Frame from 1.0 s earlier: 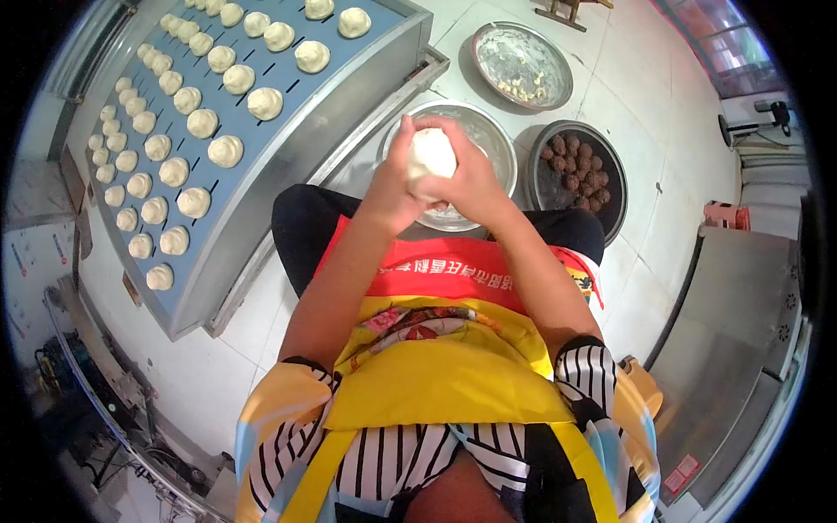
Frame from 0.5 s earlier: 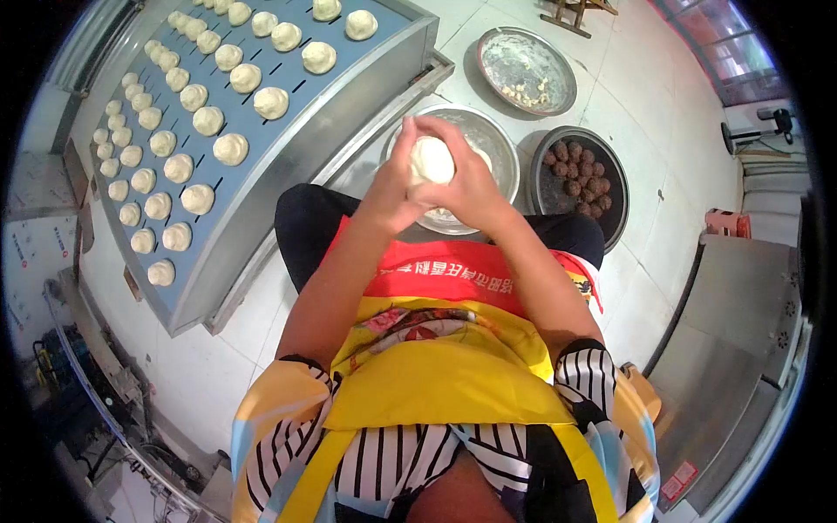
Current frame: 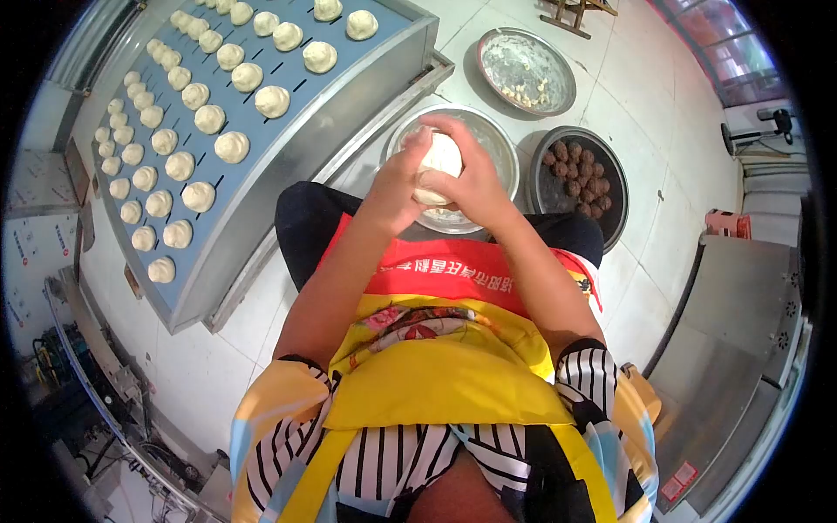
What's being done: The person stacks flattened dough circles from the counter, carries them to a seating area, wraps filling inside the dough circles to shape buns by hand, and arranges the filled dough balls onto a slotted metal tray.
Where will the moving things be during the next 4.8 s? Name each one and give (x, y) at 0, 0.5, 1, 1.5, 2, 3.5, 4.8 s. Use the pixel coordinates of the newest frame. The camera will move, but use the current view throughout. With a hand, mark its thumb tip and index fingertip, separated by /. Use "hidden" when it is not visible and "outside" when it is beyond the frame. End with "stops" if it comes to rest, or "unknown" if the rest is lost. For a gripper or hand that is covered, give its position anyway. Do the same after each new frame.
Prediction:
white filled dough bun: (438, 165) (423, 171) (383, 130) outside outside stops
left hand: (410, 124)/(446, 136) (392, 125)/(437, 138) (339, 86)/(400, 84) (245, 159)/(239, 166) stops
right hand: (413, 173)/(426, 128) (419, 206)/(422, 141) (394, 156)/(365, 107) outside (301, 2)/outside (267, 30)/(255, 11) (245, 35)/(247, 10)

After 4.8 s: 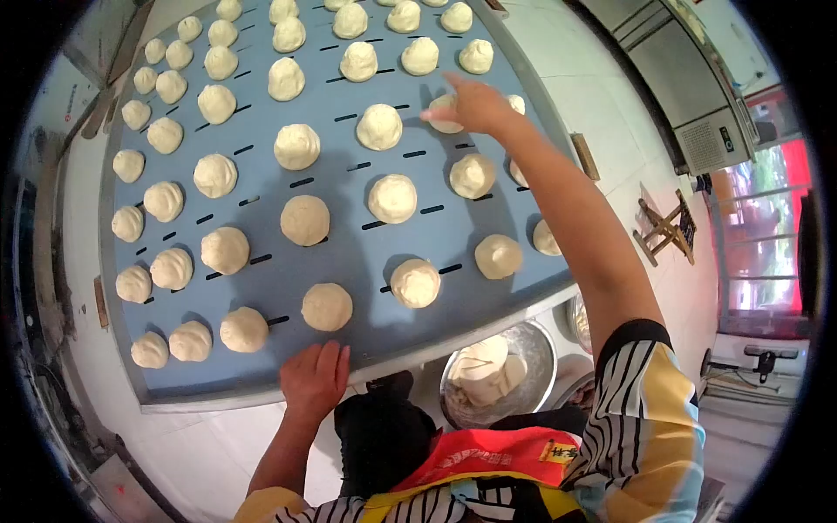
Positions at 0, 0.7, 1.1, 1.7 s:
right hand: (428, 121)/(450, 75) (484, 452)/(482, 431) (494, 464)/(491, 440) (480, 491)/(477, 469)

